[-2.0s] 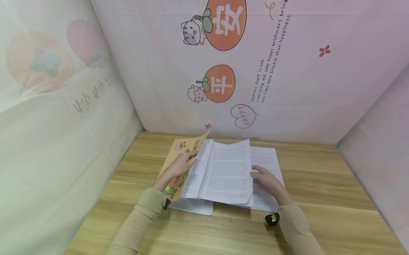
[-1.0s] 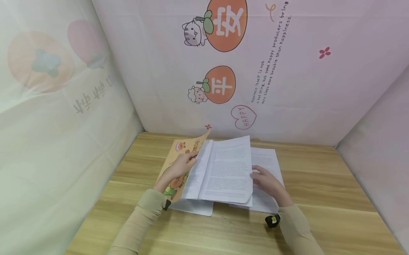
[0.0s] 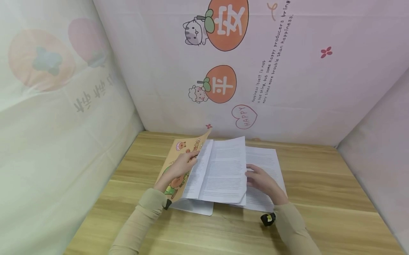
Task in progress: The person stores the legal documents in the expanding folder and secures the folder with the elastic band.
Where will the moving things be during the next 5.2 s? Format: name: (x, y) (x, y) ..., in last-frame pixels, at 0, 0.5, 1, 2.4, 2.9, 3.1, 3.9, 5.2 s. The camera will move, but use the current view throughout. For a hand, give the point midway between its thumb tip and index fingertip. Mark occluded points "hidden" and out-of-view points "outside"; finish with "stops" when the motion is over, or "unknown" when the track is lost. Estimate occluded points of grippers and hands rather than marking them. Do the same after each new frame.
sheaf of printed white documents: (224, 171) (220, 171) (218, 172) (212, 174) (209, 175) (208, 175) (206, 177) hidden
right hand: (248, 169) (241, 169) (239, 169) (226, 168) (221, 169) (219, 169) (214, 169) (224, 168)

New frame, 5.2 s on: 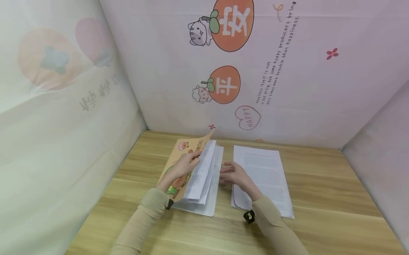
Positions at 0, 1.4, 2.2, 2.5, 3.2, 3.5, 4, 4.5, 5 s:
right hand: (227, 169) (266, 169) (285, 177) (287, 178) (285, 180) stops

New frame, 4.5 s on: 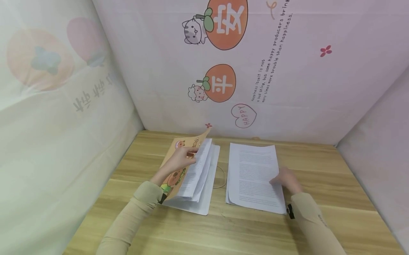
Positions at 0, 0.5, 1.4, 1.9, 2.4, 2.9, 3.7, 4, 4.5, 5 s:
sheaf of printed white documents: (254, 176) (254, 177) (254, 177) (254, 174) (256, 169) (248, 167) (237, 169) (236, 168) (232, 169) (227, 169)
right hand: (280, 179) (280, 179) (285, 174) (286, 174) (288, 172) (279, 172) (267, 172) (267, 171) (262, 170) (255, 170)

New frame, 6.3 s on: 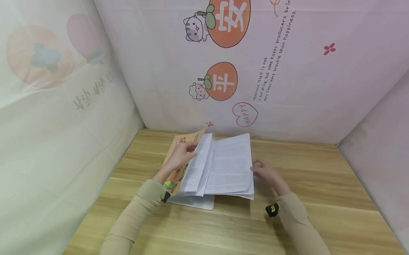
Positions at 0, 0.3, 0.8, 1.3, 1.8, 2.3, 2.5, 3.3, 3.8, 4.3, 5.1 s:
right hand: (255, 167) (255, 168) (251, 168) (251, 166) (255, 164) (247, 165) (244, 165) (248, 166) (242, 165) (252, 164) (242, 163)

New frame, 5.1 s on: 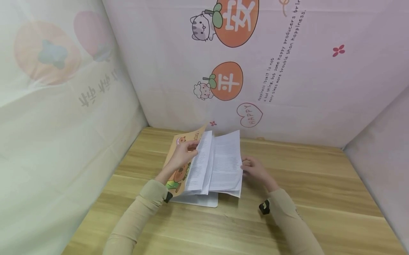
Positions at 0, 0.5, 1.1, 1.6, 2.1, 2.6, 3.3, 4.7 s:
sheaf of printed white documents: (224, 163) (229, 164) (230, 167) (230, 164) (225, 166) (222, 165) (218, 167) (214, 169)
right hand: (245, 165) (255, 166) (256, 165) (255, 163) (249, 163) (243, 163) (235, 162) (224, 164)

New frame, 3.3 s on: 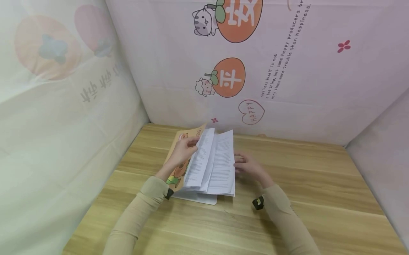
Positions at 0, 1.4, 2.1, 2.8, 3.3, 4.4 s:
sheaf of printed white documents: (219, 164) (215, 166) (212, 166) (209, 169) hidden hidden
left hand: (202, 142) (202, 143) (202, 142) (202, 143) (210, 149) (210, 171)
right hand: (237, 159) (225, 161) (221, 161) (218, 161) (225, 163) (235, 165)

